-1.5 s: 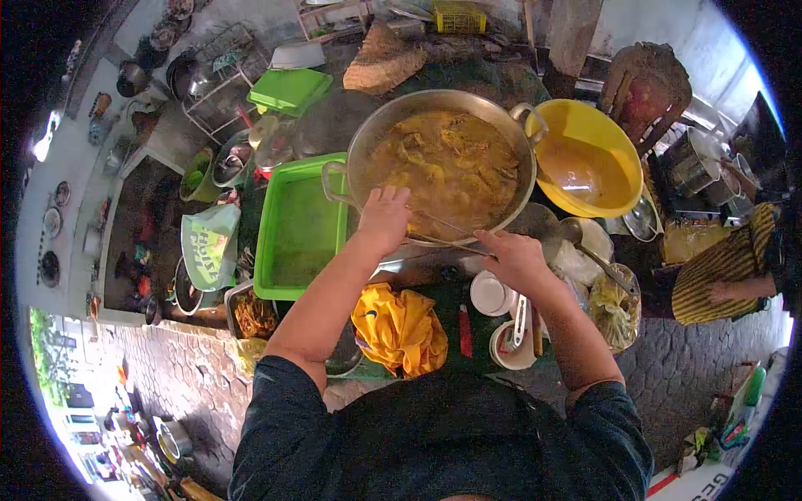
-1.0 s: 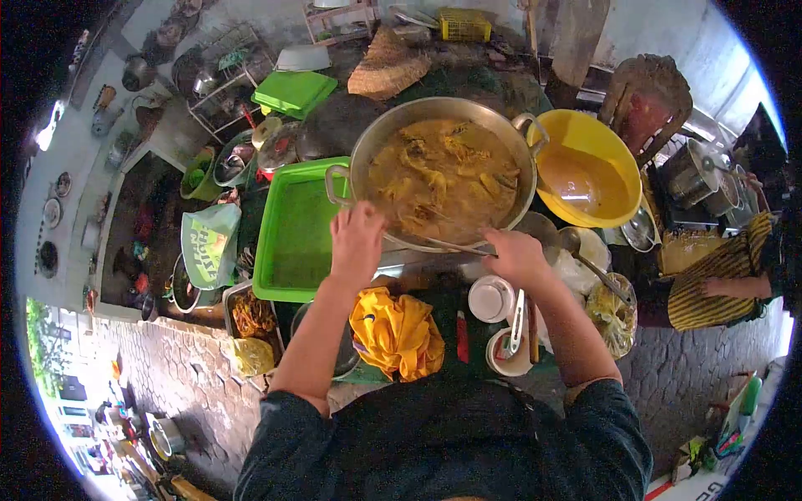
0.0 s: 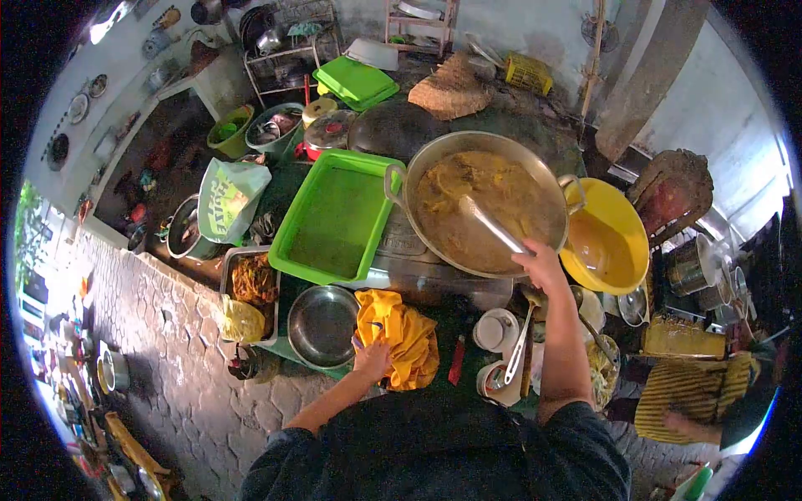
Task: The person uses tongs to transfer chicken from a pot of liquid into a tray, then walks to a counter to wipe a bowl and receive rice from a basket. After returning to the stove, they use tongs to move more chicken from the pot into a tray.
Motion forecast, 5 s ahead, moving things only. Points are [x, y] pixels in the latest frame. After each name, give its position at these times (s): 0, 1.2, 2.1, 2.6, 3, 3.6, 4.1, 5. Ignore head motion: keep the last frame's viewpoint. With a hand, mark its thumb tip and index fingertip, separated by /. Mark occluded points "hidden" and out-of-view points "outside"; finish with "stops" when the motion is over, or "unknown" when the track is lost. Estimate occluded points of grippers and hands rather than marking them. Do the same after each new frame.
metal tongs: [495, 227] [505, 233] [357, 260] [390, 264] [524, 271] [517, 262] [504, 253] [521, 259]
yellow chicken piece: [451, 188] [458, 190] [312, 249] [328, 247] stops
left hand: [390, 358]/[386, 350] [388, 369]/[388, 359] [370, 373]/[372, 356] [368, 373]/[369, 354] [381, 368]/[387, 347] [378, 375]/[381, 356] [384, 376]/[386, 354] [396, 314]/[398, 302]
right hand: [515, 259]/[524, 248] [527, 276]/[535, 255] [383, 280]/[385, 262] [428, 298]/[439, 266] [543, 297]/[555, 269] [539, 290]/[547, 279] [530, 282]/[531, 274] [541, 298]/[540, 289]

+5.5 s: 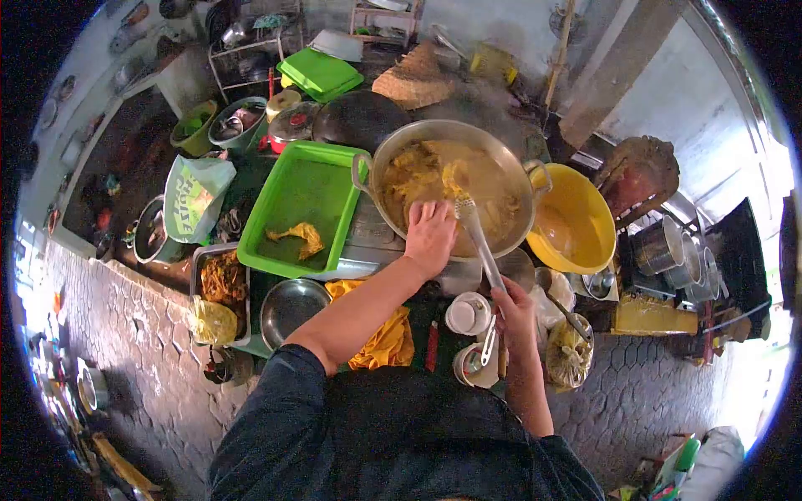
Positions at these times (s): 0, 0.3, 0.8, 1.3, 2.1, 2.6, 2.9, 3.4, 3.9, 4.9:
metal tongs: [481, 244] [481, 249] [481, 244] [331, 237] [493, 231] [502, 232] [495, 239] [501, 168] [493, 161] [471, 160]
yellow chicken piece: [454, 179] [456, 180] [456, 184] [294, 221] [308, 238] stops
yellow chicken piece: hidden hidden hidden hidden hidden hidden hidden hidden [467, 168] [459, 153]
left hand: [457, 232]/[453, 221] [458, 233]/[454, 225] [383, 315]/[380, 308] [327, 364]/[327, 351] [364, 331]/[356, 316] [356, 332]/[350, 328] [356, 335]/[350, 331] stops
right hand: [498, 291]/[497, 280] [495, 294]/[494, 284] [495, 283]/[496, 270] [362, 259]/[366, 247] [505, 260]/[522, 239] [514, 254]/[527, 239] [515, 264]/[526, 248] [510, 185]/[507, 192] [496, 174]/[496, 182] [478, 178]/[487, 175]

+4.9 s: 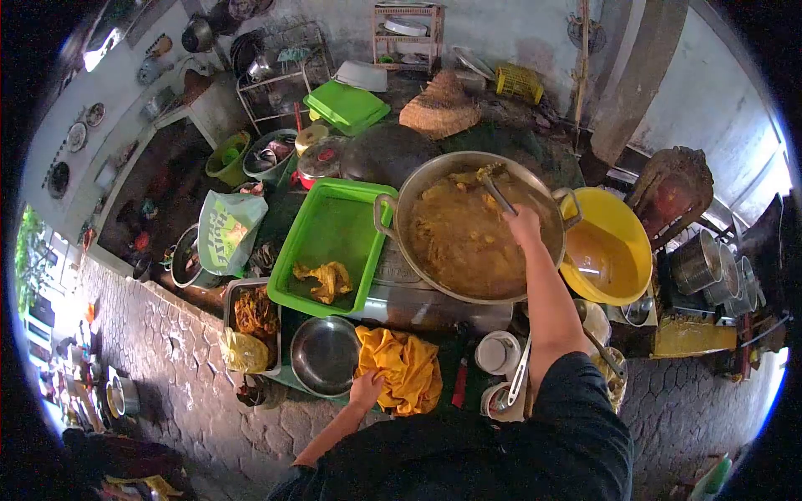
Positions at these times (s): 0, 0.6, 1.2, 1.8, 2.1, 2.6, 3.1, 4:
metal tongs: [497, 194] [514, 182] [505, 219] [347, 275] [315, 282] [443, 243] [526, 226] [501, 222]
yellow chicken piece: [486, 185] [483, 170] [472, 198] [333, 254] [312, 272] stops
left hand: [383, 378]/[377, 374] [384, 376]/[376, 371] [381, 380]/[378, 378] [376, 399]/[375, 382] [376, 398]/[375, 381] [377, 388]/[374, 383] [386, 384]/[382, 382] [393, 383]/[389, 378]
right hand: [505, 213]/[515, 208] [530, 218]/[536, 199] [529, 260]/[533, 236] [385, 297]/[374, 279] [339, 300]/[328, 278] [470, 279]/[488, 254] [531, 247]/[544, 235] [519, 243]/[522, 231]

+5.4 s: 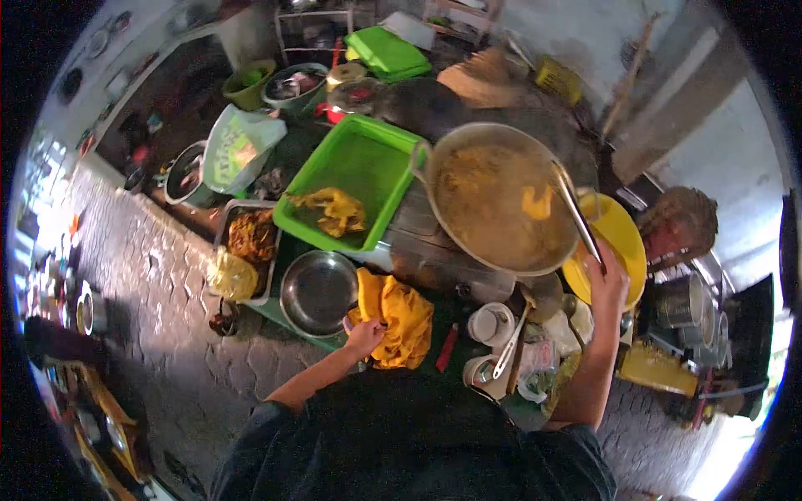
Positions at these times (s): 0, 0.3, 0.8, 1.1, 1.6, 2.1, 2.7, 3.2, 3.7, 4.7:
metal tongs: [578, 215] [543, 203] [359, 194] [371, 228] [466, 237] [557, 192] [553, 176] stops
yellow chicken piece: [539, 202] [495, 188] [331, 199] [338, 210] stops
left hand: [383, 333]/[378, 330] [379, 334]/[376, 332] [373, 339]/[367, 336] [370, 338]/[366, 335] [406, 326]/[400, 322] [369, 339]/[369, 329] [352, 348]/[353, 343] [361, 344]/[362, 339] stops
right hand: [594, 259]/[602, 242] [573, 258]/[582, 236] [390, 233]/[397, 217] [384, 258]/[398, 249] [483, 288]/[493, 273] [542, 215]/[544, 198] [542, 197]/[544, 185] [538, 199]/[539, 187] [567, 213]/[574, 205] [567, 203]/[571, 187]

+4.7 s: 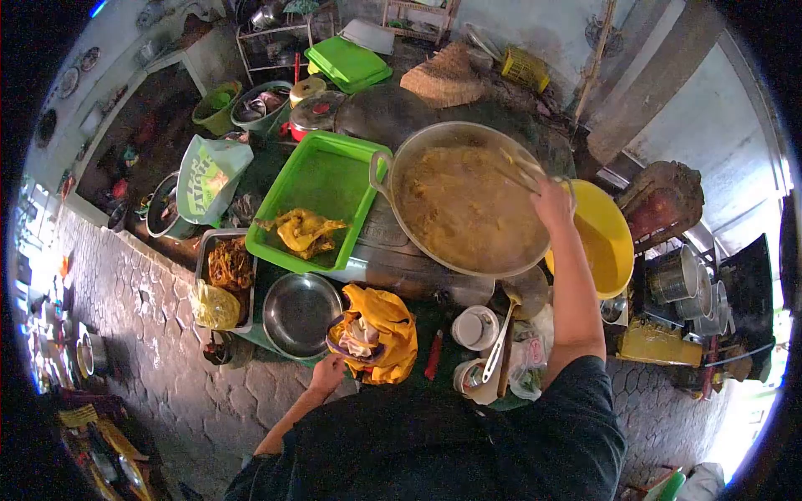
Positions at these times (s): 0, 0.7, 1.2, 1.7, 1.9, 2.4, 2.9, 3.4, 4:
metal tongs: [520, 172] [529, 176] [555, 184] [538, 188] [518, 177] [372, 179] [307, 208] [287, 226] [306, 221]
yellow chicken piece: hidden hidden [526, 179] [510, 178] [491, 168] [377, 184] [315, 219] [314, 234] [309, 231]
left hand: [342, 360]/[342, 358] [338, 363]/[338, 363] [345, 362]/[346, 359] [342, 368]/[342, 367] [336, 367]/[336, 365] [320, 373]/[321, 370] [305, 380]/[307, 379] [303, 379]/[305, 376] [311, 268]/[314, 250]
right hand: [537, 196]/[540, 179] [535, 194]/[536, 185] [562, 222]/[571, 212] [552, 226]/[558, 218] [539, 222]/[544, 212] [413, 214]/[417, 196] [351, 230]/[351, 213] [312, 237]/[318, 218] [330, 242]/[341, 223]

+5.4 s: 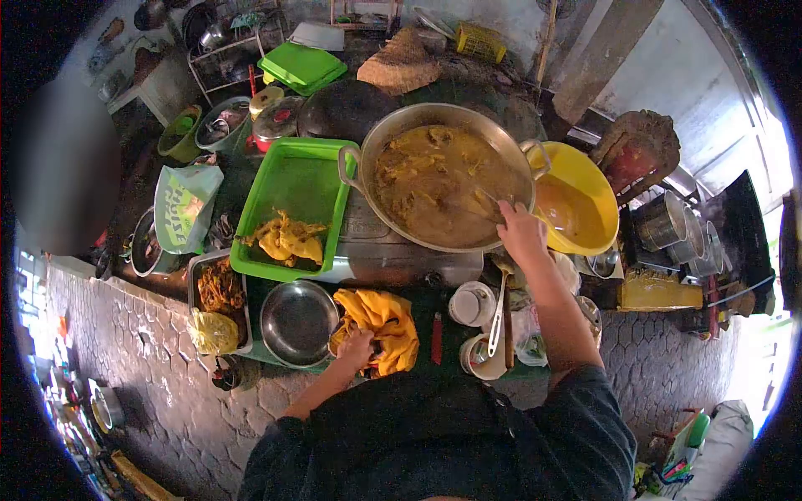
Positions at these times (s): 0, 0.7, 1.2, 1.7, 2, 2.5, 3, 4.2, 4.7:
metal tongs: [489, 207] [522, 200] [498, 216] [472, 205] [475, 198] [496, 201] [503, 210] [506, 238] [508, 177]
left hand: [374, 347]/[373, 333] [350, 340]/[348, 335] [364, 344]/[360, 337] [363, 342]/[365, 334] [364, 343]/[362, 335] stops
right hand: [502, 228]/[505, 205] [552, 216]/[557, 196] [522, 225]/[534, 232] [502, 207]/[505, 216] [505, 195]/[501, 207] [528, 202]/[536, 213] [528, 222]/[541, 229] [545, 251]/[545, 259] [535, 197]/[531, 208]

